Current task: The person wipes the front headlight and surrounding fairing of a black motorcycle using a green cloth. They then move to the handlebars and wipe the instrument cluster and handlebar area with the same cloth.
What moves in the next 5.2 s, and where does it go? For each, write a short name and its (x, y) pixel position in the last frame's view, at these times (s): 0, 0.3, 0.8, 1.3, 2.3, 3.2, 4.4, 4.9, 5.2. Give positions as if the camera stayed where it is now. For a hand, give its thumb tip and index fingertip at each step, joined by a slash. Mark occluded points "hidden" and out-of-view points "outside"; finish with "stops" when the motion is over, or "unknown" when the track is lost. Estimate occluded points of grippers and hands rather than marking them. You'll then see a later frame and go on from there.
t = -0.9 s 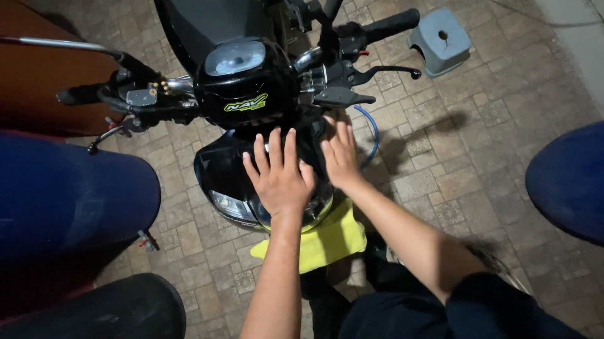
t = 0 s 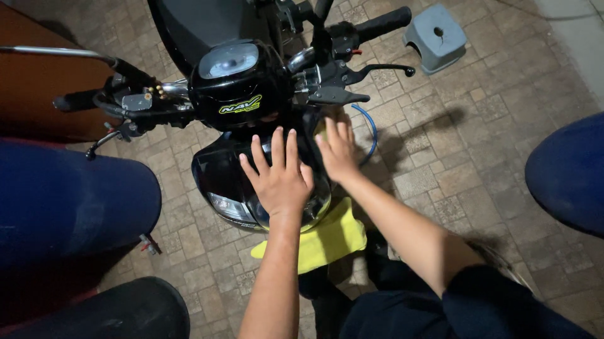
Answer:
yellow-green wiping cloth: (330, 127) (344, 126) (330, 124) (334, 123) (334, 123) (331, 122) (355, 128) (329, 123) (353, 124)
right hand: (318, 136)/(326, 115) (334, 125)/(336, 133) (319, 135)/(327, 113) (321, 140)/(325, 116) (319, 140)/(321, 115) (317, 141)/(315, 115) (344, 127)/(344, 134) (320, 146)/(316, 128) (344, 123)/(342, 130)

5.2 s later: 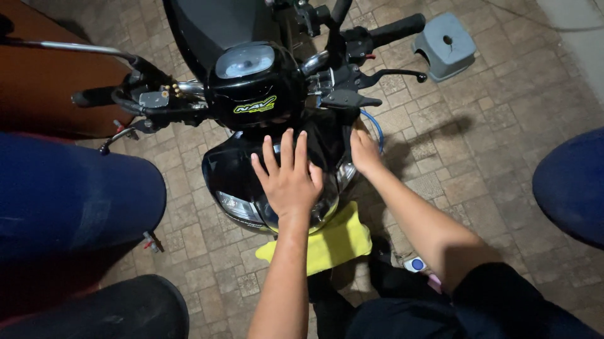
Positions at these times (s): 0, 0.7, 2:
yellow-green wiping cloth: (361, 130) (343, 127) (353, 130)
right hand: (352, 129)/(350, 136) (326, 150)/(332, 120) (341, 140)/(344, 137)

